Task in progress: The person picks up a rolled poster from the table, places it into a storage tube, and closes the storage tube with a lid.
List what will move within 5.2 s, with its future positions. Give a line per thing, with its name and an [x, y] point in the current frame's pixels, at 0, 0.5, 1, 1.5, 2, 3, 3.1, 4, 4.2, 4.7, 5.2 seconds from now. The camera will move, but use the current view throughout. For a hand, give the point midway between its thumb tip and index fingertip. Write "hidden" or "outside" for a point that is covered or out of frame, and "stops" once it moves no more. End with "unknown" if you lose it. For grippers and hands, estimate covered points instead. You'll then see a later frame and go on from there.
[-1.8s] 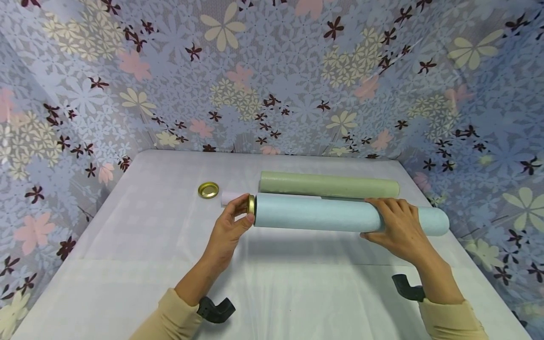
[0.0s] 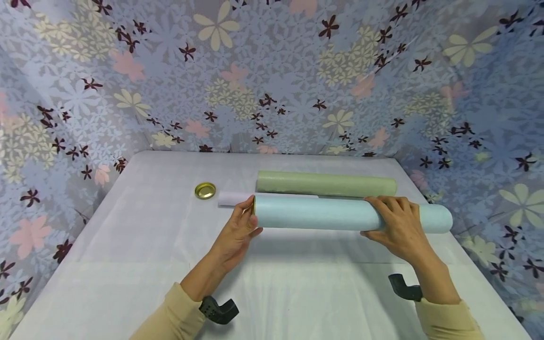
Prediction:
light blue storage tube: [351, 212] [352, 213] [351, 213] [347, 215] [340, 224] [321, 255] [321, 258] [321, 265] stops
left hand: [265, 205] [262, 202] [257, 203] [252, 205] [263, 217] [251, 252] [251, 255] [253, 263] [253, 263] [252, 258] [246, 223]
right hand: [370, 216] [369, 216] [370, 216] [365, 219] [359, 225] [338, 254] [338, 257] [339, 264] [339, 264] [338, 257] [350, 211]

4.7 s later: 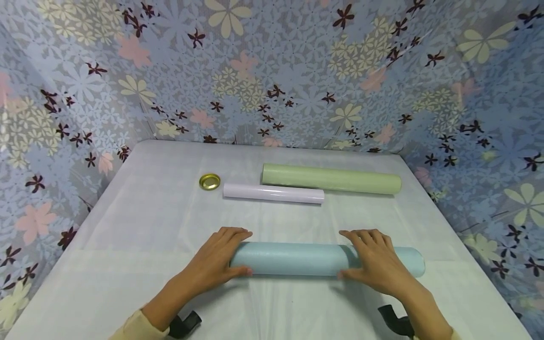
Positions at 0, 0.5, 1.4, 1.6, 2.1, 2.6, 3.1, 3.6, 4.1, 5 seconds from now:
light green storage tube: [332, 178] [332, 178] [332, 178] [332, 178] [334, 179] [333, 180] [334, 181] [333, 181] [334, 181] [343, 177]
left hand: [259, 251] [254, 217] [263, 185] [263, 185] [264, 188] [265, 192] [267, 192] [268, 194] [268, 195] [263, 193]
right hand: [345, 251] [358, 207] [353, 178] [351, 178] [350, 178] [348, 180] [346, 181] [344, 181] [345, 182] [355, 178]

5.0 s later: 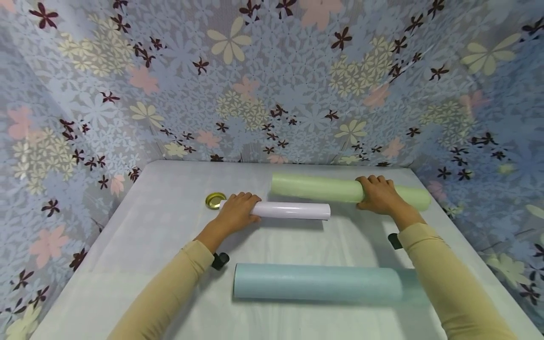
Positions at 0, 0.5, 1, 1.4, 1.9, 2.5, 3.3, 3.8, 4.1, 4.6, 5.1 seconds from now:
light green storage tube: [349, 192] [360, 193] [369, 192] [378, 191] [390, 193] [397, 197] [396, 201] [397, 203] [393, 206] [388, 207] [380, 207]
rolled white poster: [276, 210] [271, 210] [264, 211] [257, 208] [248, 206] [231, 201] [231, 195] [236, 195] [242, 199] [253, 204] [261, 205]
left hand: [267, 210] [263, 210] [256, 210] [250, 208] [241, 206] [224, 202] [224, 197] [228, 196] [233, 199] [245, 204] [251, 205]
right hand: [362, 192] [374, 194] [383, 194] [390, 193] [402, 195] [408, 199] [409, 203] [410, 206] [407, 207] [402, 208] [395, 208]

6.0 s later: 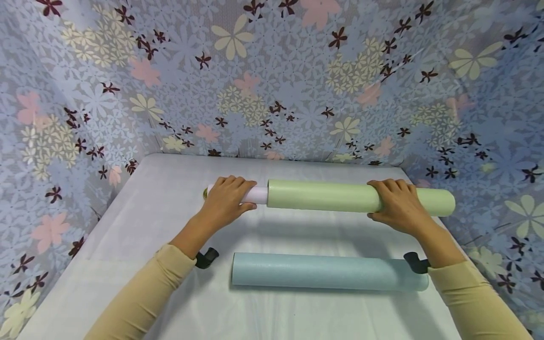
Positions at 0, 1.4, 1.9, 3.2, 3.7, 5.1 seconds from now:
rolled white poster: [260, 195] [259, 194] [247, 195] [240, 195] [240, 195] [255, 197]
left hand: [263, 195] [265, 196] [244, 190] [225, 193] [227, 193] [261, 196]

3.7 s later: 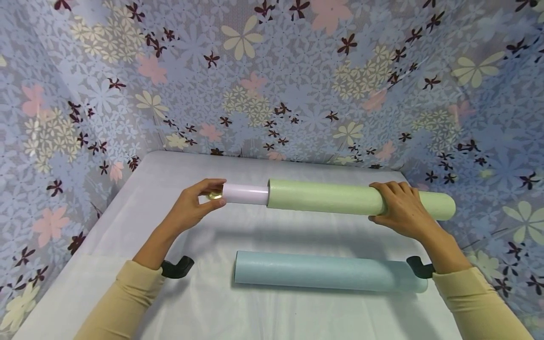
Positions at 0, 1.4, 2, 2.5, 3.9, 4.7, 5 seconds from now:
rolled white poster: [246, 195] [262, 196] hidden hidden hidden hidden hidden
left hand: [233, 191] [267, 195] [271, 196] [260, 190] [230, 188] stops

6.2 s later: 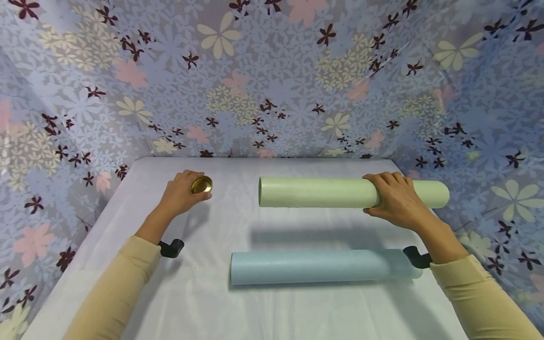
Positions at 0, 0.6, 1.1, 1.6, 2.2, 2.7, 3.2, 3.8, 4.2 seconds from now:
gold metal lid: [201, 185] [209, 184] [217, 186] [231, 187] [244, 189] [249, 190] stops
left hand: [215, 183] [222, 181] [229, 184] [240, 186] [251, 188] [257, 190] stops

